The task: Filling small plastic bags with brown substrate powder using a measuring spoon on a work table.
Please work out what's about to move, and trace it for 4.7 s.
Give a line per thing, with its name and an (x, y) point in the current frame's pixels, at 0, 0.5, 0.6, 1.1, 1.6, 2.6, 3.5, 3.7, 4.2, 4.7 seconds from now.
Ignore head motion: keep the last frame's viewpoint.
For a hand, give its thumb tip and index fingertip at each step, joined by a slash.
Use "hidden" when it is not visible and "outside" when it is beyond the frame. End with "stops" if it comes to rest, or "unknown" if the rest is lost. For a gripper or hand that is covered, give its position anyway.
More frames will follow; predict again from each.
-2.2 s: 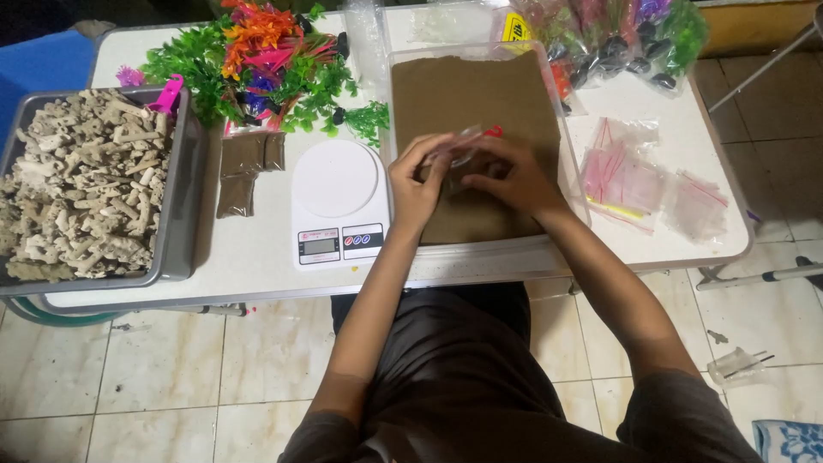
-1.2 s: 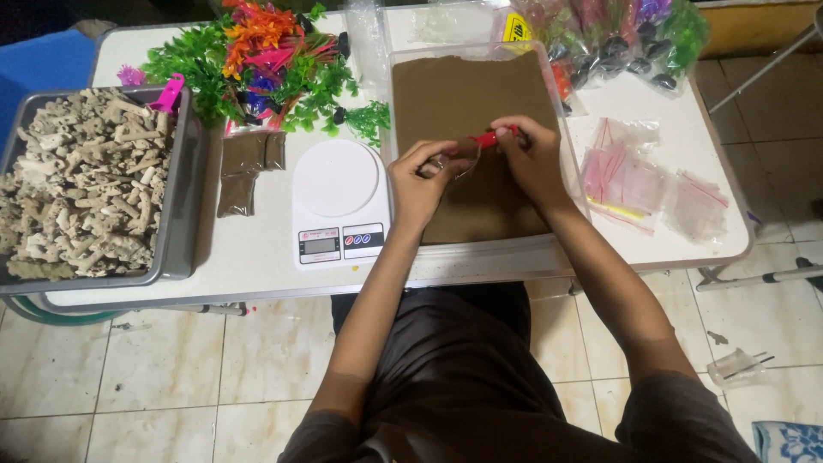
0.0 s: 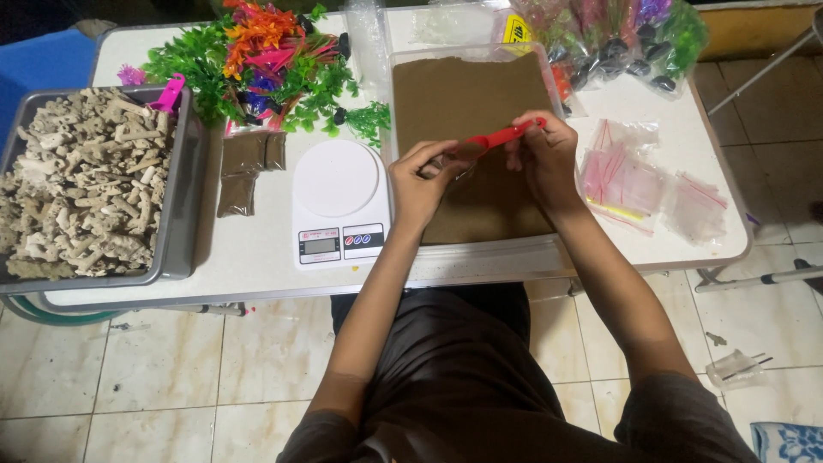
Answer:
red measuring spoon: (502, 135) (489, 153) (491, 152) (510, 131) hidden hidden (477, 155) stops
small zip bag of brown powder: (454, 162) (451, 170) (451, 170) (457, 164) (464, 163) (465, 163) (465, 171) stops
left hand: (467, 163)/(457, 141) (477, 171)/(470, 147) (478, 172)/(471, 148) (466, 163)/(464, 146) (449, 149)/(455, 142) (458, 157)/(455, 139) (469, 169)/(467, 154) (468, 169)/(469, 153) (463, 165)/(456, 154) (454, 159)/(443, 154)
right hand: (528, 123)/(518, 120) (521, 126)/(518, 133) (523, 122)/(520, 135) (553, 113)/(542, 117) (479, 151)/(471, 147) (482, 152)/(490, 151) (470, 168)/(479, 150) (470, 171)/(484, 155) (476, 167)/(501, 158) (483, 166)/(509, 162)

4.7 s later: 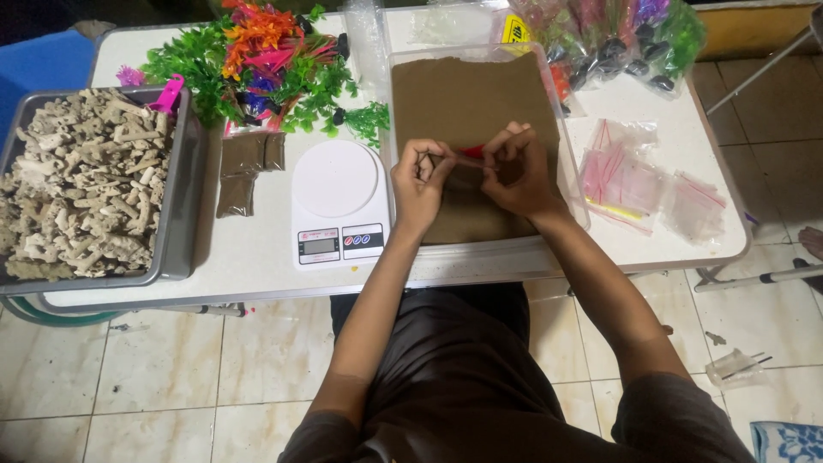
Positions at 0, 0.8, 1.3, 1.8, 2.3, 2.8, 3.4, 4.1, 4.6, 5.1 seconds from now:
small zip bag of brown powder: (467, 170) (477, 154) (472, 155) (464, 145) (460, 154) (463, 159) (466, 158) (465, 144) (455, 136) (457, 135)
left hand: (453, 158)/(443, 153) (462, 157)/(440, 149) (483, 180)/(464, 138) (454, 162)/(444, 115) (468, 164)/(459, 145) (467, 167)/(463, 148) (474, 168)/(466, 144) (460, 156)/(448, 129) (452, 154)/(423, 116) (459, 158)/(445, 124)
right hand: (482, 165)/(508, 160) (505, 137)/(534, 146) (486, 159)/(510, 163) (475, 156)/(492, 117) (465, 164)/(474, 142) (470, 163)/(481, 150) (474, 158)/(485, 154) (468, 165)/(485, 152) (461, 184)/(490, 105) (468, 163)/(472, 135)

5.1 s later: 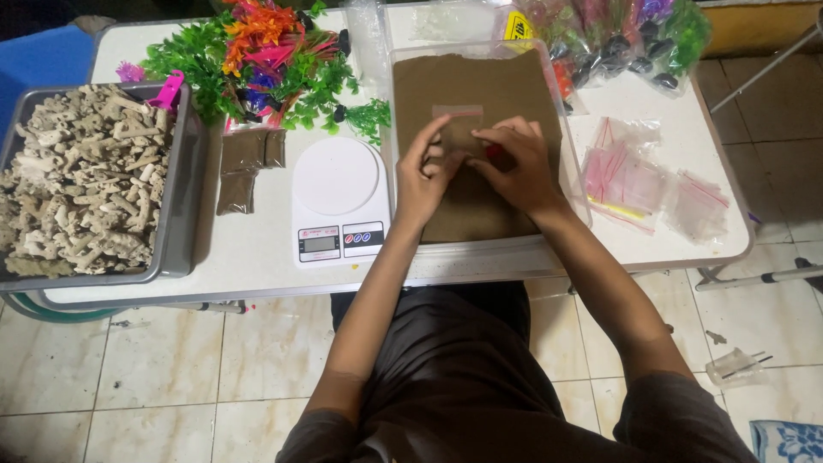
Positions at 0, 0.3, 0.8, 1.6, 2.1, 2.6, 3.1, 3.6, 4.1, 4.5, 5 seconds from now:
small zip bag of brown powder: (458, 132) (461, 136) (462, 148) (345, 256) (354, 272) (359, 273) (361, 274) (370, 288) (376, 281) stops
left hand: (460, 155)/(445, 121) (471, 163)/(461, 126) (455, 150)/(467, 140) (357, 270)/(347, 265) (358, 290)/(345, 284) (350, 292)/(348, 276) (351, 291)/(345, 272) (372, 307)/(367, 283) (377, 302)/(370, 283) stops
right hand: (469, 160)/(473, 132) (475, 154)/(479, 131) (474, 162)/(476, 139) (479, 163)/(475, 137) (477, 163)/(473, 144) (478, 164)/(475, 146) stops

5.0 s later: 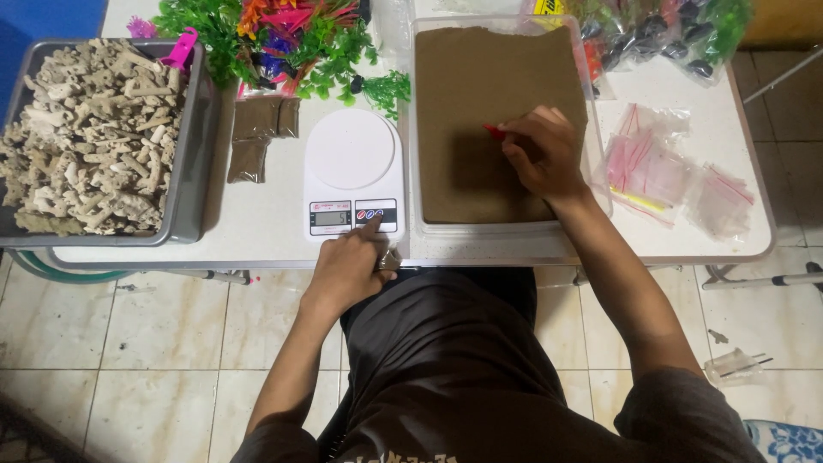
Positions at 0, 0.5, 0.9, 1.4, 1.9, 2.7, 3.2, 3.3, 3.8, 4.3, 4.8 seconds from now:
small zip bag of brown powder: (387, 258) (388, 255) (388, 253) (388, 256) (339, 207) (350, 133) stops
left hand: (390, 280)/(380, 263) (387, 276)/(378, 258) (392, 270)/(381, 250) (387, 276)/(381, 258) (356, 228)/(356, 206) (352, 156)/(348, 143) (280, 154)/(289, 159) (257, 164)/(274, 170) (258, 176)/(275, 186) (263, 176)/(278, 186) (358, 169)/(340, 142)

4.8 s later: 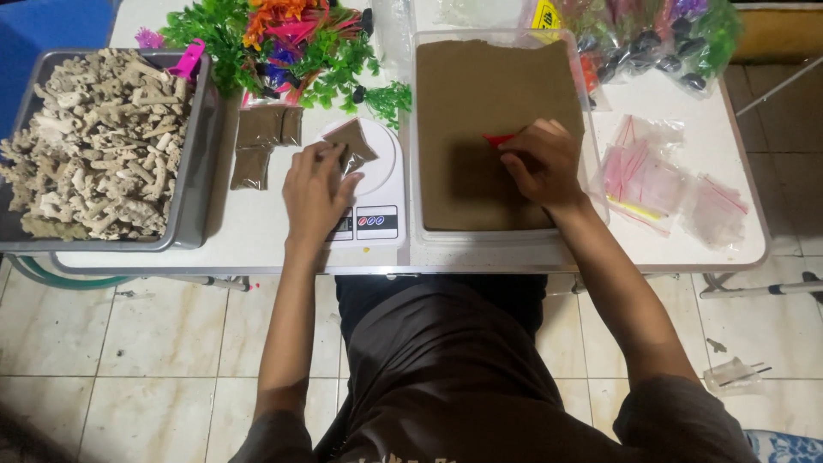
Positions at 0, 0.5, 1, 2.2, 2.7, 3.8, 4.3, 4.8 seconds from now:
small zip bag of brown powder: (350, 145) (330, 150) (242, 157) (249, 159) (251, 162) (240, 167) stops
left hand: (360, 176)/(342, 150) (328, 163)/(335, 151) (238, 171)/(245, 160) (254, 174)/(255, 154) (260, 179)/(253, 156) (274, 199)/(278, 180) (279, 201)/(286, 184) (279, 200)/(285, 185)
right hand: (500, 156)/(499, 149) (499, 156)/(499, 151) (498, 156)/(496, 151) (500, 158)/(499, 155) (513, 161)/(510, 167) (679, 222)/(700, 204) (654, 208)/(671, 206) (703, 204)/(703, 217)

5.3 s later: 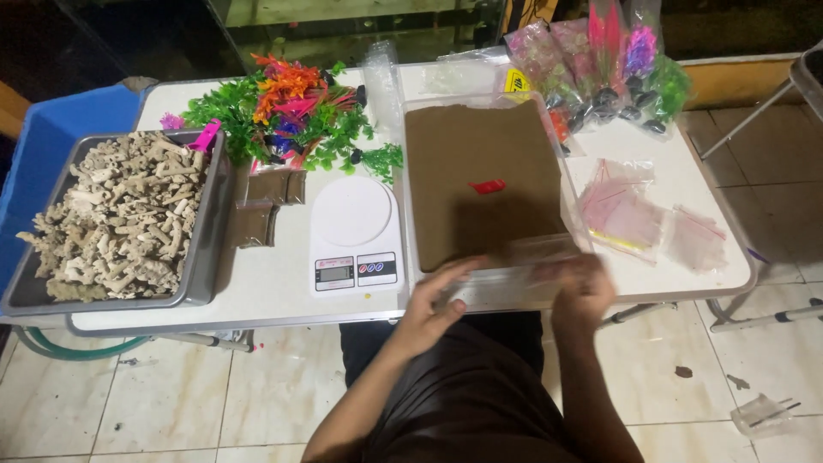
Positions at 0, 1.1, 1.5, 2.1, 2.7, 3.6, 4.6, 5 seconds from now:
empty clear zip bag: (530, 266) (475, 291) (459, 266) (457, 255) (455, 252) (464, 234) (459, 206) (454, 208)
left hand: (469, 305)/(479, 261) (479, 300)/(464, 286) (483, 284)/(482, 283) (480, 271)/(481, 271) (492, 286)/(499, 276) (487, 251)/(487, 200) (475, 217)/(461, 182) (469, 209)/(461, 181)
right hand: (560, 261)/(572, 267) (492, 296)/(495, 274) (484, 294)/(478, 274) (479, 299)/(478, 269) (474, 303)/(471, 279) (475, 262)/(477, 248) (494, 216)/(508, 171) (492, 197)/(492, 175)

